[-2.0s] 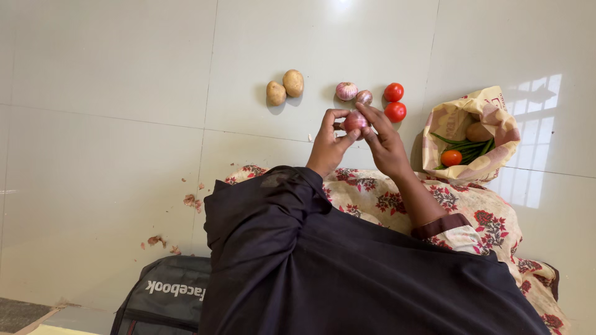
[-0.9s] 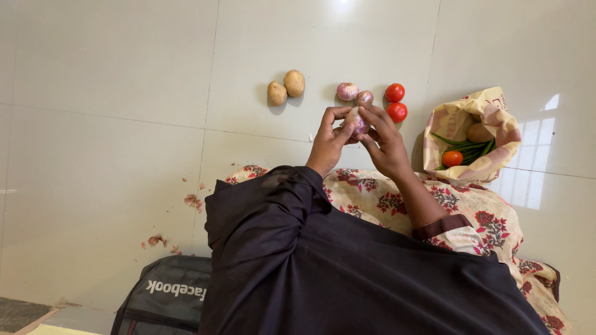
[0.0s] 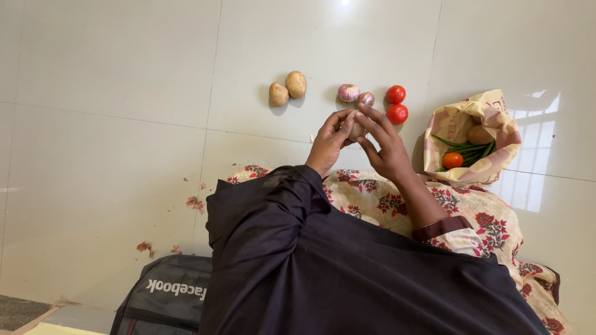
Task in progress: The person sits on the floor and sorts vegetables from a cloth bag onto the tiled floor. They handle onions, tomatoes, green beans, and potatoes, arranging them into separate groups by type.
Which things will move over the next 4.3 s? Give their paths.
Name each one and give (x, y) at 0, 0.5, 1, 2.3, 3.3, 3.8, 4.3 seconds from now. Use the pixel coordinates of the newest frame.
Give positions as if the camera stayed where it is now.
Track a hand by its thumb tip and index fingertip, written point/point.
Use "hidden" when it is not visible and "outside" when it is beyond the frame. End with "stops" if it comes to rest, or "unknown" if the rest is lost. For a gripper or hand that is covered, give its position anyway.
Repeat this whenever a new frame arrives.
pink onion: (357, 127) (358, 123) (359, 129) (355, 129) (358, 129) (349, 117) (345, 110)
left hand: (347, 119)/(356, 112) (360, 135)/(354, 109) (353, 120)/(361, 115) (349, 120)/(356, 118) (349, 138)/(338, 112) (348, 130)/(340, 116) (349, 124)/(342, 115)
right hand: (358, 140)/(357, 114) (365, 130)/(363, 107) (356, 143)/(358, 117) (353, 143)/(356, 117) (353, 135)/(359, 112) (342, 129)/(353, 103) (339, 123)/(352, 97)

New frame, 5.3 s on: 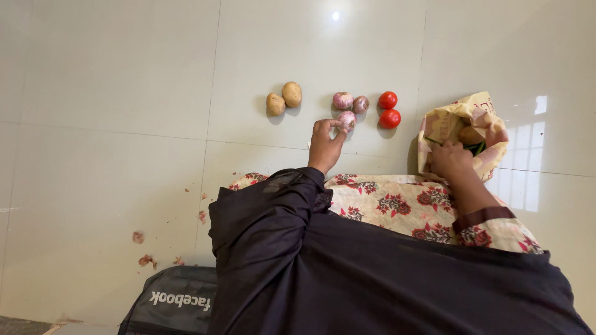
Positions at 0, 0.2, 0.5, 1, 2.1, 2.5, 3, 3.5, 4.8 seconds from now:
small orange-red tomato: hidden hidden hidden (386, 134) (352, 133) (354, 136) (353, 133) stops
left hand: (345, 131)/(340, 126) (345, 132)/(340, 126) (347, 135)/(343, 130) (358, 141)/(356, 141) (353, 136)/(353, 121) (355, 145)/(351, 128) (351, 132)/(353, 126) (356, 145)/(354, 121) (357, 140)/(348, 124)
right hand: (431, 162)/(437, 149) (430, 154)/(437, 149) (430, 155)/(440, 148) (381, 141)/(388, 126) (358, 141)/(357, 126) (358, 139)/(355, 126) (356, 144)/(355, 126) (362, 137)/(359, 121) (365, 136)/(362, 120)

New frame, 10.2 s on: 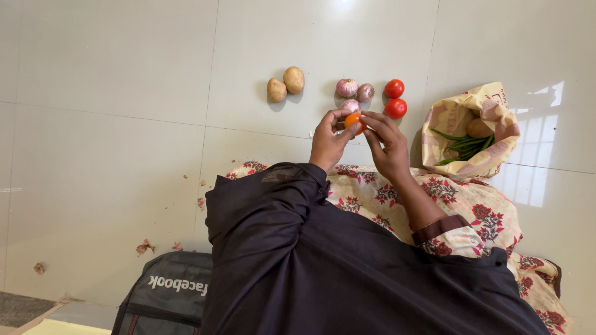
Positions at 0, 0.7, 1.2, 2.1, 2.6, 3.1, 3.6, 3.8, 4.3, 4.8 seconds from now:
small orange-red tomato: (355, 123) (360, 125) (359, 121) (358, 125) (362, 124) (368, 121) (366, 122) (365, 125) (368, 123) (367, 120)
left hand: (359, 124)/(351, 112) (353, 118)/(357, 123) (359, 127)/(356, 114) (355, 121)/(358, 116) (363, 136)/(361, 114) (363, 125)/(363, 115) (366, 129)/(364, 114) (367, 135)/(364, 115) (367, 129)/(363, 116) (367, 131)/(364, 111)
right hand: (367, 131)/(362, 117) (367, 132)/(366, 115) (367, 129)/(362, 115) (364, 134)/(360, 119) (373, 127)/(368, 113) (374, 128)/(373, 112) (376, 126)/(370, 114) (379, 124)/(371, 113) (376, 126)/(372, 114) (374, 127)/(369, 116)

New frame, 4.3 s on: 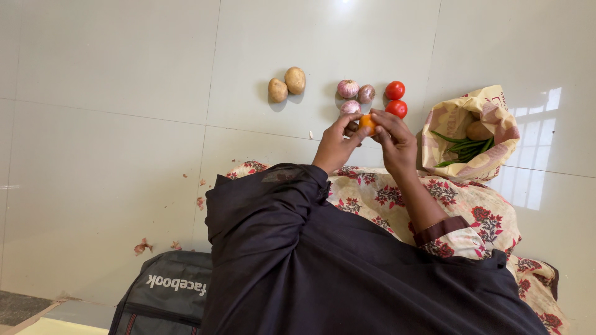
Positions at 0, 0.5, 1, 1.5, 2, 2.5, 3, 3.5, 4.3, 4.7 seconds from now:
small orange-red tomato: (368, 125) (367, 122) (367, 126) (366, 126) (366, 125) (376, 112) (413, 97) stops
left hand: (367, 131)/(364, 118) (368, 133)/(365, 113) (368, 136)/(367, 114) (358, 122)/(364, 115) (364, 137)/(365, 116) (356, 143)/(353, 114) (358, 138)/(357, 127) stops
right hand: (376, 128)/(372, 116) (374, 129)/(369, 118) (380, 125)/(373, 114) (371, 133)/(367, 122) (380, 127)/(374, 113) (373, 120)/(382, 101) (406, 101)/(420, 88) (405, 101)/(415, 89) (430, 91)/(429, 87) (454, 145)/(454, 134)

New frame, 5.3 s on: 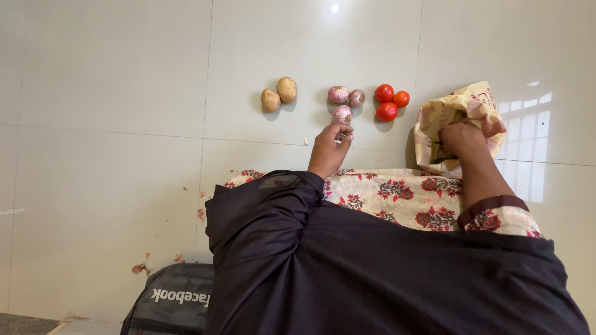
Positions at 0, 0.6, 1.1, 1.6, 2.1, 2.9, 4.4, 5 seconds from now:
light green bean pod: hidden hidden (453, 115) (393, 123) (360, 116) (329, 114) (375, 126) (378, 123)
dark green bean pod: hidden hidden (467, 107) (404, 116) (375, 142) (400, 118) (372, 132) (379, 130)
left hand: (351, 137)/(350, 131) (352, 139)/(351, 132) (355, 141)/(355, 134) (366, 143)/(364, 141) (352, 130)/(360, 137) (343, 127)/(344, 127) (360, 148)/(361, 150) (359, 146)/(362, 154)
right hand: (447, 150)/(448, 142) (452, 132)/(455, 121) (465, 105)/(463, 106) (407, 113)/(401, 114) (365, 146)/(365, 139) (395, 124)/(394, 112) (363, 141)/(358, 137) (361, 142)/(357, 138)

